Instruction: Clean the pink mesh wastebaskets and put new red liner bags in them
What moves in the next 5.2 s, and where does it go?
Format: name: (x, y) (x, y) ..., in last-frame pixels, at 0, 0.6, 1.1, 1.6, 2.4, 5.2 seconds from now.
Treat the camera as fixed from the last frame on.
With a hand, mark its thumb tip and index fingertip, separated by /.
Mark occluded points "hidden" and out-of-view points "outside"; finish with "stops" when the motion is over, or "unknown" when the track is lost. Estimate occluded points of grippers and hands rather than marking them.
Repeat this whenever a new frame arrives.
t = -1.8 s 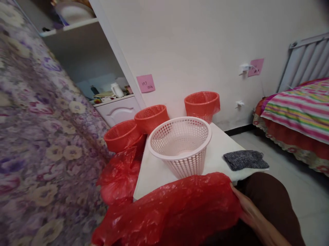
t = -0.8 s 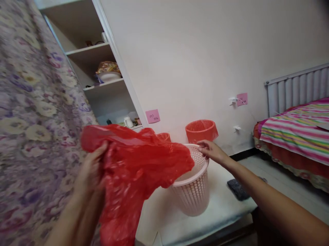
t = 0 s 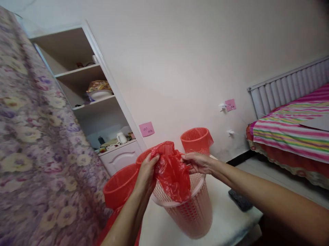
red plastic liner bag: (171, 171) (174, 167) (178, 188) (176, 184) (181, 189) hidden
left hand: (162, 154)/(162, 153) (145, 162)/(145, 163) (144, 200)/(143, 193) (146, 192)/(146, 188) (145, 194)/(146, 179) unknown
right hand: (180, 157)/(182, 161) (196, 156)/(197, 153) unknown

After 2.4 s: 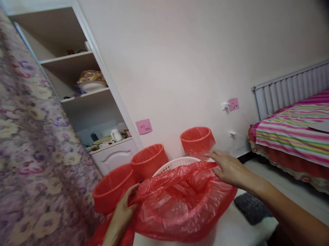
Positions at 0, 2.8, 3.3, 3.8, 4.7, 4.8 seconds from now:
red plastic liner bag: (182, 200) hidden (182, 193) (181, 198) stops
pink mesh wastebasket: (185, 208) hidden (182, 201) (183, 213) (187, 213) (187, 213)

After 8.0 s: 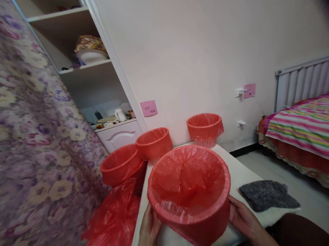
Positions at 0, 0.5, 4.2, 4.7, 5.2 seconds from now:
left hand: (156, 197)/(157, 189) (160, 212)/(158, 198) unknown
right hand: (224, 195)/(220, 190) (227, 191)/(223, 189) (216, 179)/(214, 177) (229, 192)/(222, 186) (228, 202)/(223, 199)

